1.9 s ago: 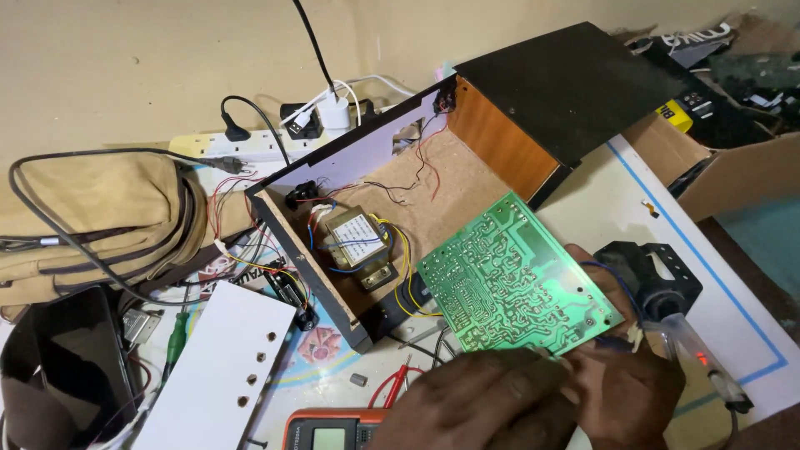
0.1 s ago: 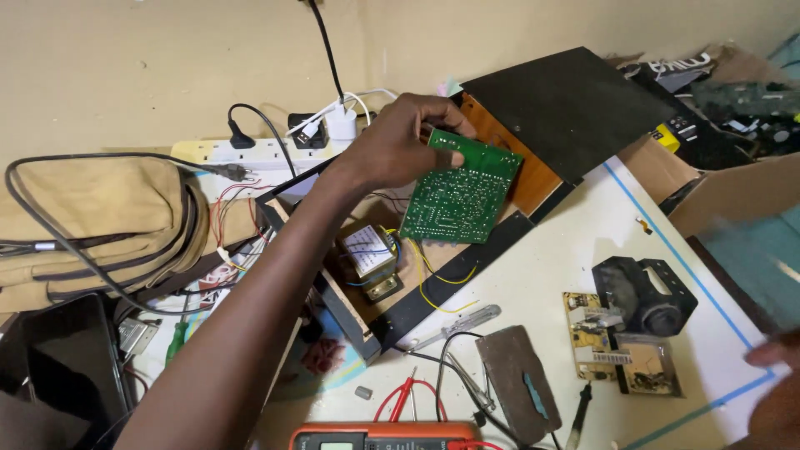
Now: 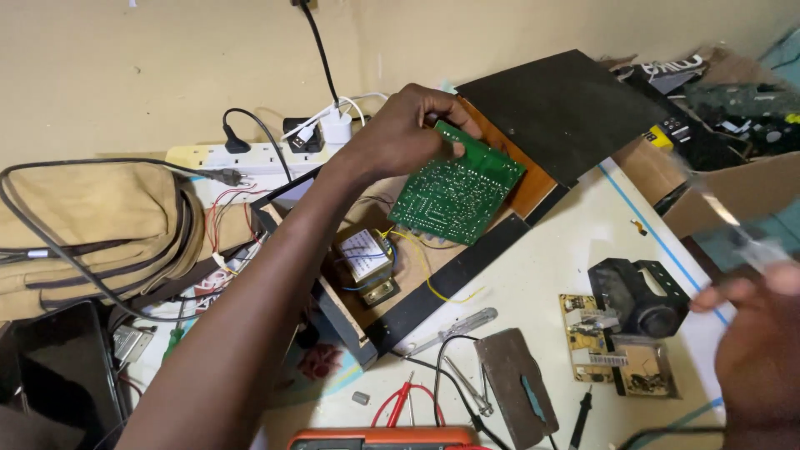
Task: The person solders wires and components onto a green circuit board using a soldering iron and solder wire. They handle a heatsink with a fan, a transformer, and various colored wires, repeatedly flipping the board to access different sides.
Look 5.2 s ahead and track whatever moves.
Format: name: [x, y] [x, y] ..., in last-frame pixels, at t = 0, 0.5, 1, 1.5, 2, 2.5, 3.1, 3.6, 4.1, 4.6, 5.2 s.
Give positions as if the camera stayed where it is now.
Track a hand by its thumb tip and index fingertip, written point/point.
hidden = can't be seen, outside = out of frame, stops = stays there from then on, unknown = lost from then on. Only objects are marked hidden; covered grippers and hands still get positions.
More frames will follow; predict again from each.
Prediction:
soldering iron with clear handle: [750, 240] [607, 184] [599, 200] [601, 212] [597, 218] [608, 218] [609, 213] [597, 217] [606, 213] [603, 214] [580, 229]
left hand: [458, 151]/[478, 143] [443, 148]/[466, 123] [470, 130]/[466, 125] [465, 138]/[460, 134] [467, 135]/[461, 134] [470, 136]/[466, 138] [472, 133]/[468, 131] stops
right hand: outside/[782, 288] [610, 181]/[609, 181] [607, 198]/[611, 196] [607, 205]/[608, 200] [591, 212]/[603, 204] [600, 212]/[615, 209] [606, 199]/[616, 199] [585, 214]/[597, 208] [596, 203]/[607, 201] [591, 212]/[602, 206] [572, 247]/[564, 226]

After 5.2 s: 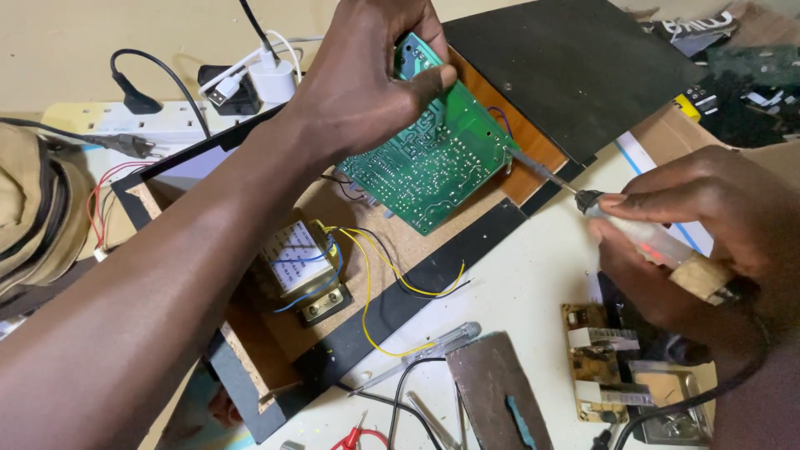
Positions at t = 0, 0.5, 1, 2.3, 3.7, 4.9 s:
green circuit board with orange heatsink and fan: [428, 151] [431, 153] [432, 150] [427, 150] [447, 160] [385, 222]
soldering iron with clear handle: [619, 222] [619, 212] [696, 198] [610, 223] [739, 157] [635, 289]
left hand: [455, 70]/[440, 65] [455, 69]/[443, 65] [453, 70]/[440, 67] [452, 70]/[440, 69] [396, 176]/[396, 157] [285, 214]/[397, 193]
right hand: [593, 245]/[580, 214] [597, 208]/[610, 185] [677, 167]/[669, 172] [585, 201]/[602, 195] [754, 152]/[731, 125] [623, 269]/[626, 271]

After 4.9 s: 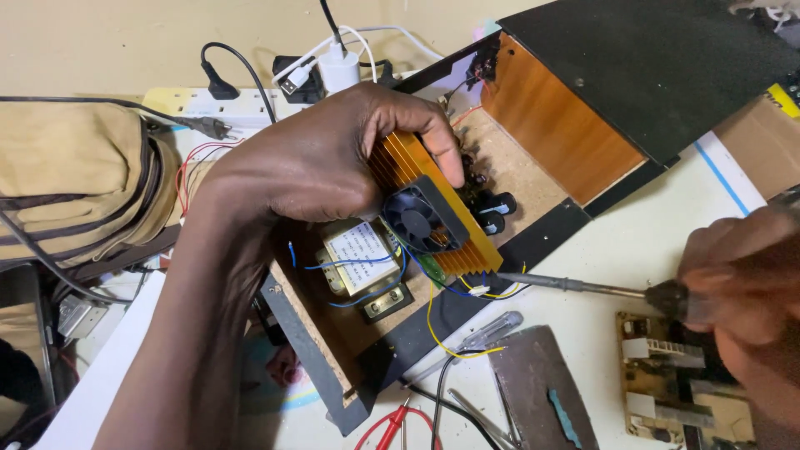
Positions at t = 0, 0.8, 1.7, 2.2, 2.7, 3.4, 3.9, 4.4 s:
green circuit board with orange heatsink and fan: [440, 215] [436, 218] [438, 219] [481, 174] [453, 134] [455, 130] [457, 132] [454, 139]
soldering iron with clear handle: [706, 306] [563, 325] [565, 319] [785, 215] [786, 211] [699, 199] [718, 207] [671, 174]
left hand: [347, 200]/[455, 187] [351, 202]/[458, 192] [348, 205]/[457, 194] [439, 140]/[473, 87] [384, 71]/[407, 58] [405, 73]/[418, 65] [399, 71]/[419, 66] [382, 90]/[410, 74]
right hand: [693, 284]/[697, 286] [527, 328]/[523, 294] [531, 335]/[525, 301] [788, 309]/[775, 287] outside/[799, 204] [710, 199]/[700, 159] [720, 198]/[717, 165] [645, 172]/[651, 132]

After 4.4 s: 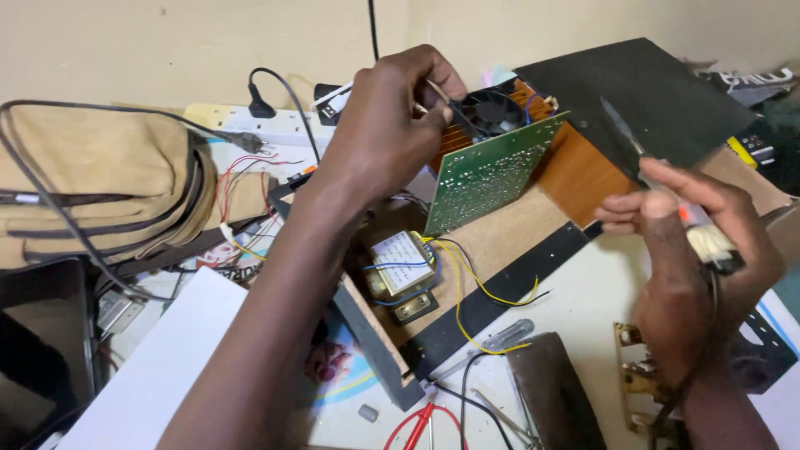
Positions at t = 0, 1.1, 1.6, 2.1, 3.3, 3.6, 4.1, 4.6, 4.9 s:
green circuit board with orange heatsink and fan: [490, 160] [547, 182] [557, 178] [544, 174] [520, 219] [502, 235] [509, 228] [523, 216] [530, 209]
soldering iron with clear handle: [669, 194] [656, 113] [665, 121] [648, 126] [596, 148] [588, 151] [607, 152] [650, 153] [674, 145]
thin red wire: hidden hidden hidden [543, 82] [557, 140] [530, 143] [538, 107] [546, 131] [547, 135]
left hand: [431, 117]/[459, 106] [426, 126]/[452, 122] [485, 155]/[496, 147] [469, 81]/[513, 69] [551, 136]/[576, 136] [530, 152]/[538, 143] [538, 117]/[534, 121] [543, 132]/[544, 138] [550, 135]/[556, 145]
right hand: [651, 190]/[651, 162] [536, 228]/[660, 87] [538, 227]/[660, 95] [530, 232]/[651, 97] [494, 236]/[590, 123] [517, 222]/[576, 133] [528, 216]/[593, 133] [547, 209]/[642, 132] [566, 204]/[668, 128]

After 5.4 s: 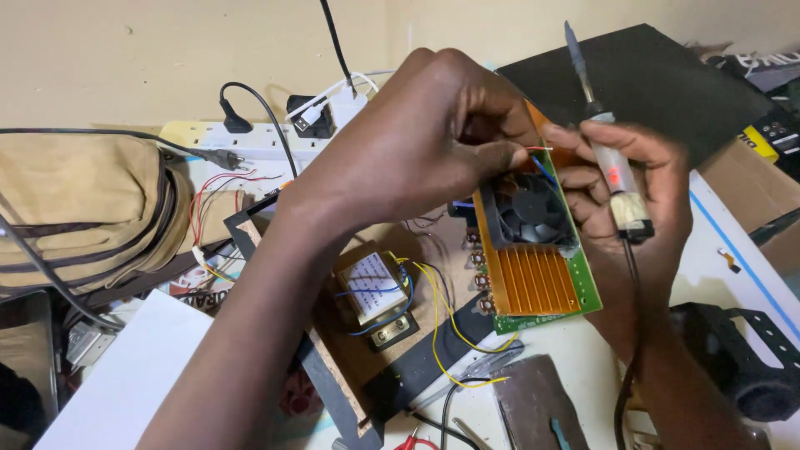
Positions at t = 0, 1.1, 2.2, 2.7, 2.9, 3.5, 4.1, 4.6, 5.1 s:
green circuit board with orange heatsink and fan: [531, 240] [529, 241] [530, 245] [538, 255] [538, 259] [537, 267] [537, 268] [526, 268] [487, 254]
soldering iron with clear handle: [610, 160] [627, 166] [633, 189] [648, 195] [650, 199] [651, 210] [645, 209] [640, 216] [582, 201]
thin red wire: [534, 149] [495, 92] [501, 168] hidden hidden hidden hidden hidden hidden
left hand: [529, 153]/[536, 166] [488, 101]/[482, 112] [464, 160]/[478, 155] [475, 175]/[484, 137] [472, 165]/[482, 135] [465, 164]/[482, 146] [465, 166]/[487, 140] [458, 161]/[485, 155] [446, 157]/[456, 166]
right hand: [572, 180]/[595, 137] [564, 200]/[619, 149] [558, 220]/[617, 165] [581, 250]/[574, 217] [600, 284]/[559, 242] [566, 245]/[575, 213] [564, 240]/[578, 210] [550, 244]/[564, 209] [504, 243]/[586, 186]

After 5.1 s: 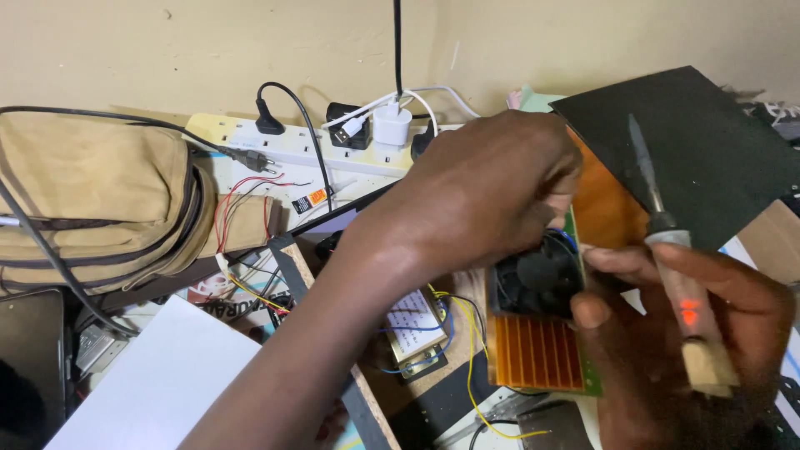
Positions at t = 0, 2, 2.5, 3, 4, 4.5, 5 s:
green circuit board with orange heatsink and fan: [544, 302] [513, 322] stops
soldering iron with clear handle: [679, 278] hidden hidden [681, 163] [799, 296] outside [768, 274]
white panel with four holes: [160, 381] [160, 381] [160, 381] outside outside stops
white spool of solder wire: hidden hidden hidden [220, 420] [635, 285] [611, 231] [566, 205]
left hand: [517, 201]/[532, 216] outside outside outside/[222, 386] [677, 348]/[684, 289] [635, 285]/[675, 232] [611, 279]/[637, 223]

